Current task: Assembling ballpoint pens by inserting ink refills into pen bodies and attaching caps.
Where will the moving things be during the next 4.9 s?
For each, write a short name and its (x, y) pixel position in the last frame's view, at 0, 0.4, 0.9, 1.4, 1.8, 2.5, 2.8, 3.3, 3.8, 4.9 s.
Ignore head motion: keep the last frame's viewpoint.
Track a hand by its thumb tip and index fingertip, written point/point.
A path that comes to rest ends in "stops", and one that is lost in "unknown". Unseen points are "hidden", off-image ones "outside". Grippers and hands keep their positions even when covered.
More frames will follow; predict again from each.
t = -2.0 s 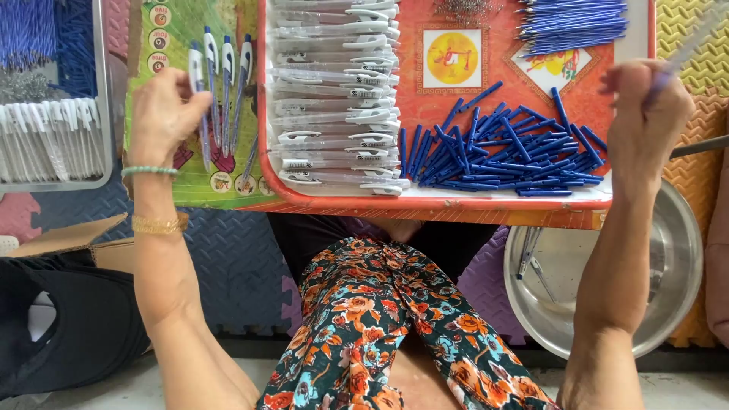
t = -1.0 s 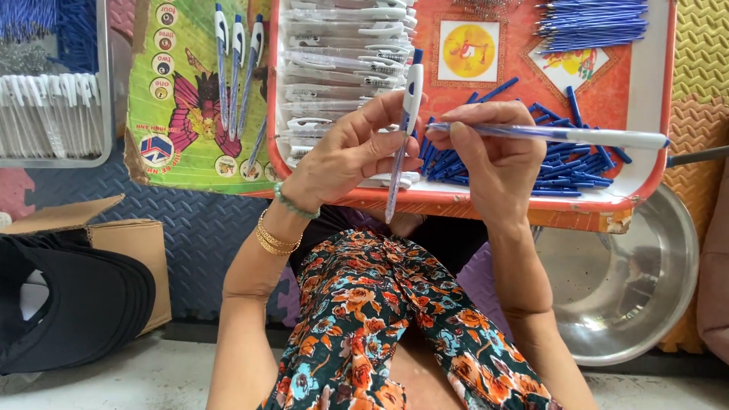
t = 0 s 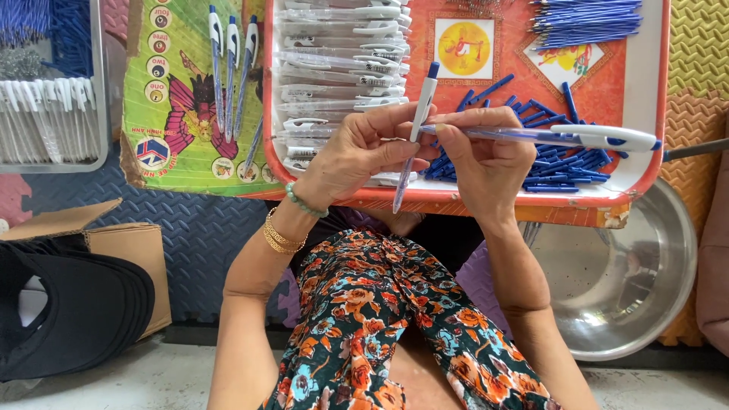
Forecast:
white and blue ballpoint pen: (541, 136) (528, 166) (503, 198) (549, 155) (533, 183) (579, 98) (559, 119) (594, 105) (606, 93) (500, 116)
white and clear ballpoint pen: (415, 137) (414, 134) (421, 140) (420, 146) (423, 146) (417, 156) (419, 152) (417, 151) (414, 149) (399, 118)
blue plastic pen plunger: (434, 69) (429, 63) (438, 73) (450, 75) (450, 76) (474, 121) (476, 125) (498, 116) (509, 113) hidden
left hand: (416, 148)/(429, 105) (415, 146)/(424, 103) (429, 147)/(434, 104) (420, 152)/(437, 114) (426, 152)/(436, 111) (415, 165)/(439, 127) (417, 163)/(443, 124) (422, 166)/(448, 130) (419, 163)/(444, 126) (401, 122)/(410, 119)
right hand: (441, 124)/(453, 116) (429, 127)/(445, 127) (427, 137)/(444, 146) (456, 127)/(461, 130) (440, 131)/(450, 138) (492, 110)/(467, 103) (481, 116)/(466, 109) (539, 88)/(515, 109) (535, 97)/(510, 104) (487, 134)/(490, 133)

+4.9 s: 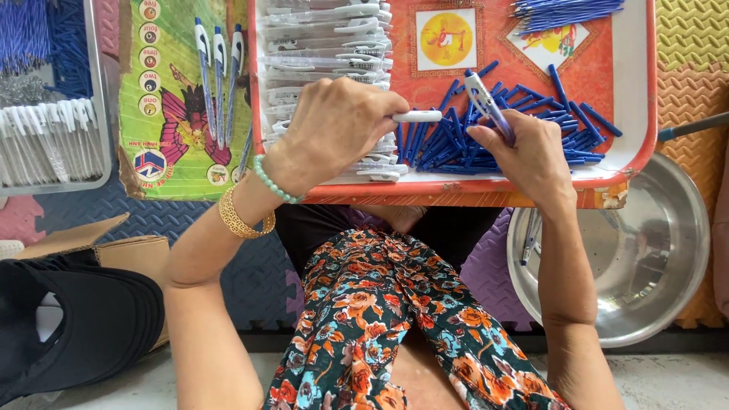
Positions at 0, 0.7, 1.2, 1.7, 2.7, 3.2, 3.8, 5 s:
white and blue ballpoint pen: (490, 108) (528, 96) (538, 78) (531, 74) (524, 75) (534, 80) (537, 85) (630, 52)
white and clear ballpoint pen: (387, 117) (398, 73) (411, 92) (402, 87) (388, 88) (347, 83) (281, 36) hidden
thin blue ink refill: hidden hidden (474, 107) (474, 107) (468, 108) (462, 108) (462, 115) (563, 57)
left hand: (389, 121)/(398, 117) (429, 95)/(426, 106) (407, 94)/(415, 87) (397, 90)/(406, 77) (388, 93)/(398, 78) (344, 91)/(350, 72) (307, 35)/outside (439, 34)/(438, 35)
right hand: (478, 127)/(482, 126) (476, 110)/(455, 99) (483, 110)/(469, 102) (491, 107)/(481, 112) (487, 109)/(476, 119) (498, 110)/(488, 123) (499, 116)/(490, 128) (593, 62)/(585, 75)

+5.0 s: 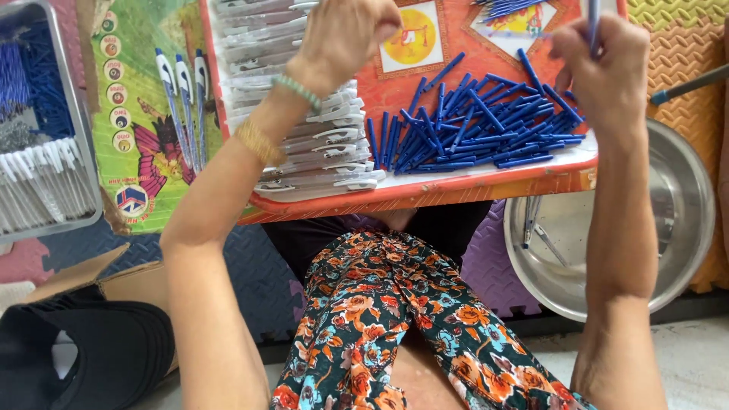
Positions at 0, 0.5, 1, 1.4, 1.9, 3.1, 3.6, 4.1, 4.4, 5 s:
white and blue ballpoint pen: (593, 23) (596, 4) (562, 26) (534, 43) (524, 67) (505, 127) (482, 150) (480, 153) (485, 158) (459, 219)
white and clear ballpoint pen: (173, 108) (173, 108) (173, 108) (173, 108) (160, 121) (305, 172) (333, 172) (348, 169) (354, 166) (354, 166)
blue plastic pen plunger: (158, 51) (158, 51) (158, 51) (158, 51) (163, 59) (294, 106) (321, 110) (340, 111) (347, 105) (351, 99)
right hand: (557, 37)/(551, 51) outside unknown

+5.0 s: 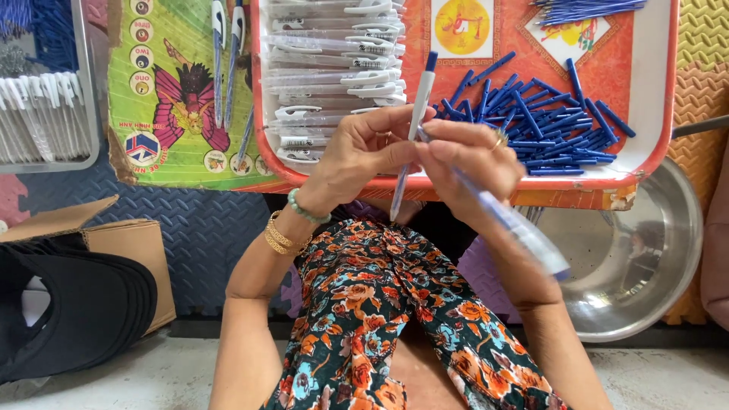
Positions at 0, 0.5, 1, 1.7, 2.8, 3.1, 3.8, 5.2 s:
white and blue ballpoint pen: (499, 211) (580, 91) (533, 93) (550, 79) (586, 56) (588, 57) (491, 87) (560, 77)
white and clear ballpoint pen: (412, 137) (416, 144) (418, 161) (420, 171) (413, 178) (407, 176) (395, 113) (403, 71)
blue plastic pen plunger: (432, 61) (458, 76) (465, 103) (474, 113) (501, 98) (509, 89) hidden hidden
left hand: (425, 145)/(433, 101) (419, 154)/(441, 116) (419, 171)/(445, 116) (424, 181)/(453, 121) (412, 188)/(448, 127) (408, 180)/(444, 119) (399, 115)/(414, 97) (374, 67)/(401, 57)
right hand: (417, 138)/(427, 149) (498, 72)/(476, 45) (473, 87)/(456, 99) (490, 83)/(481, 102) (516, 69)/(510, 80) (519, 70)/(510, 81) (468, 101)/(478, 89) (493, 96)/(480, 99)

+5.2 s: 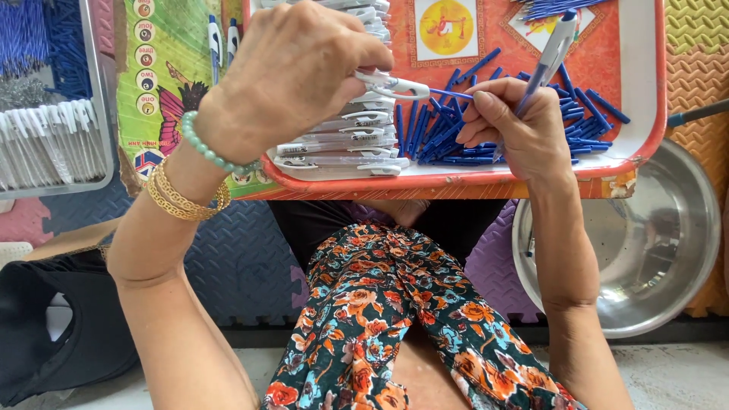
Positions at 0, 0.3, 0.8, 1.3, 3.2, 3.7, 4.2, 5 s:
white and blue ballpoint pen: (541, 74) (541, 82) (560, 83) (557, 74) (590, 2) (589, 8) (570, 26) (541, 50)
white and clear ballpoint pen: (367, 79) (358, 78) (338, 54) (402, 87) hidden hidden (316, 17) hidden
thin blue ink refill: (453, 95) (451, 96) (460, 90) (484, 100) hidden hidden hidden hidden
left hand: (357, 77)/(382, 66) (350, 74)/(372, 60) (336, 63)/(366, 44) (430, 81)/(409, 81) unknown
right hand: (477, 96)/(466, 100) (480, 99)/(469, 100) (497, 98)/(488, 100) (499, 93)/(489, 115) (590, 12)/(608, 19) (583, 19)/(600, 18) (561, 37)/(578, 44) (520, 62)/(551, 85)

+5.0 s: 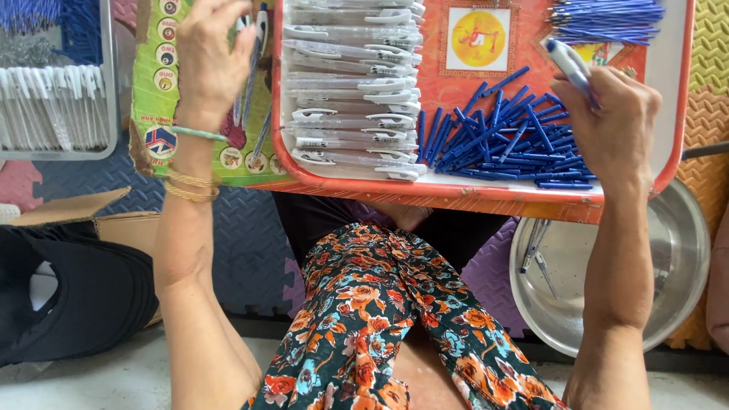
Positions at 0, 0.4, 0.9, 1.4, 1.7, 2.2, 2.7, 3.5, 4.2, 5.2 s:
white and blue ballpoint pen: (572, 71) (602, 91) (608, 140) (540, 137) (523, 146) (523, 153) (462, 217) (552, 90) (533, 77) (535, 73)
white and clear ballpoint pen: (241, 63) (234, 64) (312, 100) (392, 134) (397, 138) (401, 142) (405, 138) (412, 164) (415, 177) (413, 189)
blue plastic pen plunger: hidden (242, 3) (295, 7) (402, 64) (412, 67) (421, 70) (428, 64) (453, 101) (463, 116) (473, 122)
left hand: (251, 27)/(251, 10) (231, 65)/(232, 48) (314, 101)/(324, 80) (399, 150)/(406, 117) (405, 155)/(416, 114) (410, 157)/(419, 111) (417, 147)/(424, 106) (409, 175)/(439, 130) (413, 188)/(445, 134) (412, 199)/(447, 137)
right hand: (550, 80)/(577, 106) (572, 99)/(565, 105) (595, 125)/(555, 129) (437, 132)/(458, 127) (425, 130)/(446, 125) (424, 131)/(445, 129) (407, 146)/(414, 161) (463, 100)/(438, 98) (480, 87)/(471, 104) (473, 104)/(466, 119)

